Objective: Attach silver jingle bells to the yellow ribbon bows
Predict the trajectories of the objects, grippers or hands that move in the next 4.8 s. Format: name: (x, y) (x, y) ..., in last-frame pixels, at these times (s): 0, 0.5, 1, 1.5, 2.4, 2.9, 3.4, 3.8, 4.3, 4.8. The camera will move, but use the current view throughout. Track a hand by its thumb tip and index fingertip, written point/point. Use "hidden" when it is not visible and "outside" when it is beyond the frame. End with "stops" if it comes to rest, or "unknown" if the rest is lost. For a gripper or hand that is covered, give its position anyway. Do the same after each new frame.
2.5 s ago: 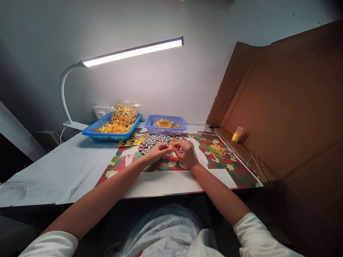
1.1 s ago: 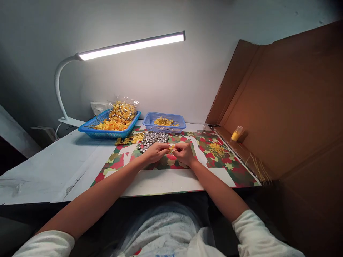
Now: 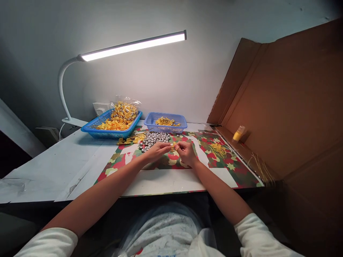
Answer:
left hand: (172, 147)/(165, 153) (174, 148)/(171, 144) (172, 146)/(174, 145) (171, 144)/(172, 138) (172, 145)/(172, 138) (172, 145)/(172, 138) (172, 145)/(172, 138) (171, 144)/(171, 137) (170, 146)/(171, 142) (171, 148)/(172, 147)
right hand: (175, 145)/(178, 152) (173, 146)/(175, 152) (181, 150)/(185, 150) (178, 146)/(182, 147) (176, 147)/(180, 147) (176, 147)/(179, 147) (176, 147)/(179, 147) (179, 144)/(183, 145) (181, 144)/(185, 146) (179, 145)/(180, 146)

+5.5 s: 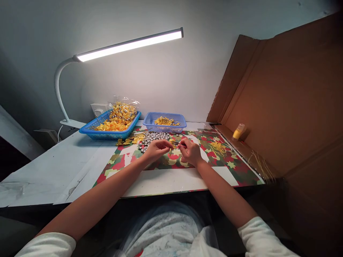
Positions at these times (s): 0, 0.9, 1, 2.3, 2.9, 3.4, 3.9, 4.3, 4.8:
red thread snips: (179, 146) (184, 140) (185, 139) (195, 150) stops
right hand: (178, 145)/(180, 146) (183, 141)/(184, 143) (185, 141)/(186, 143) (172, 147)/(172, 149) (175, 148)/(177, 151) (175, 148)/(176, 154) (175, 147)/(176, 154) (176, 147)/(179, 153) (174, 149)/(177, 155)

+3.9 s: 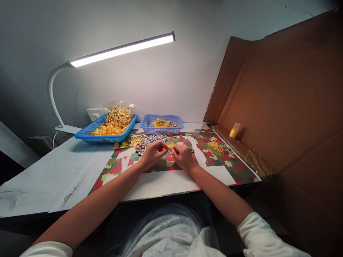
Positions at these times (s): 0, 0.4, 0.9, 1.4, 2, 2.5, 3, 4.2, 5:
left hand: (168, 150)/(167, 150) (167, 148)/(164, 150) (169, 151)/(168, 151) (167, 151)/(165, 154) (166, 152)/(165, 155) (170, 151)/(169, 152) (169, 151)/(170, 146) (167, 147)/(162, 153) (167, 143)/(164, 150)
right hand: (172, 149)/(173, 155) (173, 149)/(176, 155) (171, 150)/(174, 156) (170, 151)/(174, 157) (172, 154)/(174, 157) (173, 150)/(177, 156) (171, 148)/(171, 148) (170, 148)/(172, 149) (174, 144)/(174, 149)

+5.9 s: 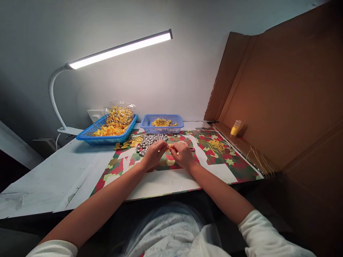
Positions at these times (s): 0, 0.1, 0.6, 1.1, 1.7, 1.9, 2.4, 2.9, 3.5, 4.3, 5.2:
right hand: (170, 148)/(171, 152) (170, 148)/(171, 153) (172, 150)/(175, 155) (172, 147)/(176, 152) (171, 143)/(169, 146) (176, 139)/(176, 141) (170, 145)/(172, 147) (170, 148)/(173, 146) (170, 149)/(170, 151) (171, 145)/(174, 146) (175, 144)/(174, 141)

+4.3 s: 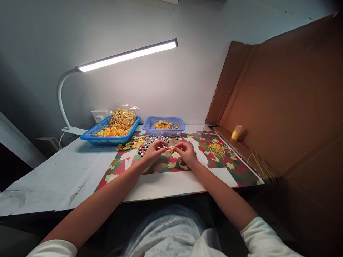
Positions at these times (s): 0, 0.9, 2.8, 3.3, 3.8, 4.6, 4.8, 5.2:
left hand: (168, 149)/(168, 147) (169, 148)/(165, 151) (136, 145)/(133, 146) unknown
right hand: (173, 148)/(175, 148) (176, 146)/(175, 143) (217, 146)/(216, 147) (193, 142)/(194, 142) (196, 143)/(194, 145) (170, 153)/(169, 157) (169, 153)/(170, 155) (185, 155)/(185, 157)

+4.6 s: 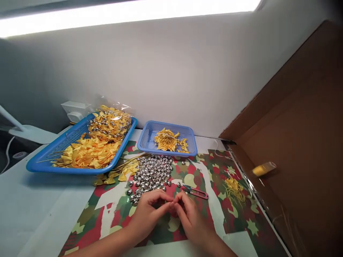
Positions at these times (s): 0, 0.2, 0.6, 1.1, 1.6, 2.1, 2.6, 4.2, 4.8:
left hand: (174, 202)/(173, 205) (174, 208)/(171, 211) (193, 230)/(188, 226) (203, 230)/(195, 216) (204, 234)/(195, 226) (203, 234)/(196, 229) (205, 237)/(197, 232) (210, 236)/(203, 229) (283, 237)/(275, 229)
right hand: (176, 204)/(174, 208) (175, 209)/(175, 208) (205, 238)/(201, 228) (290, 200)/(280, 194) (277, 196)/(273, 195) (277, 198)/(272, 196) (278, 198)/(271, 195) (279, 195)/(275, 196) (274, 224)/(272, 224)

